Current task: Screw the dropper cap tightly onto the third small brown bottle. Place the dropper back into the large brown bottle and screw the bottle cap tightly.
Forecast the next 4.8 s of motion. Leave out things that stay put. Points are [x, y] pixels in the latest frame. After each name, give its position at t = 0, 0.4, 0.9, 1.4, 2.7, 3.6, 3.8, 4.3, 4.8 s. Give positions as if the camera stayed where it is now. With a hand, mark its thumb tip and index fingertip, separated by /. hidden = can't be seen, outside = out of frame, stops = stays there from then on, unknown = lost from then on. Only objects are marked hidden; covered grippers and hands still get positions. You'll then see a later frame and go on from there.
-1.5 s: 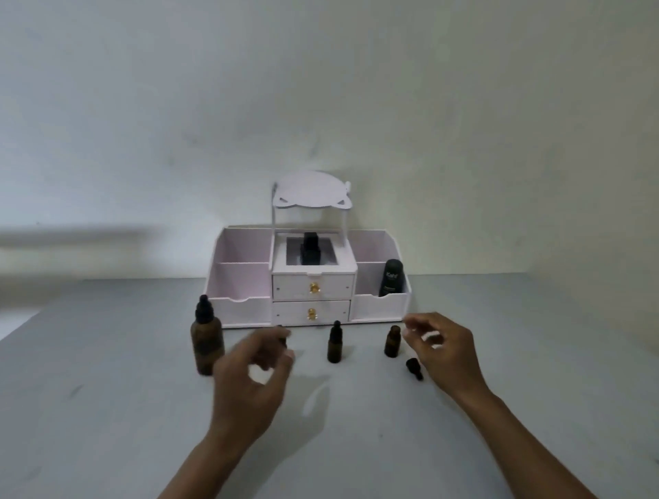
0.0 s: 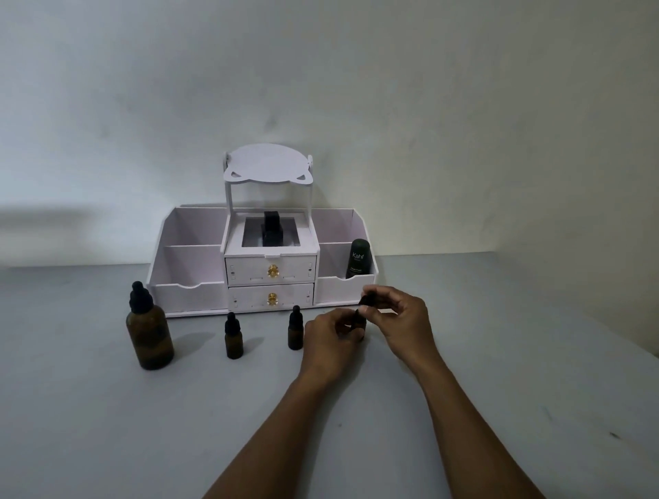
left hand: [361, 327]/[362, 309] [362, 327]/[362, 310] [360, 327]/[360, 311] [361, 327]/[360, 310] [359, 342]/[348, 312] [148, 345]/[140, 306] [150, 341]/[145, 311] [152, 339]/[148, 309] [148, 345]/[149, 314]
right hand: [363, 308]/[365, 289] [363, 310]/[363, 288] [358, 304]/[365, 294] [363, 305]/[362, 297] [376, 294]/[380, 280] [141, 290]/[139, 261] [142, 291]/[138, 276] [136, 291]/[137, 272] [133, 288]/[142, 273]

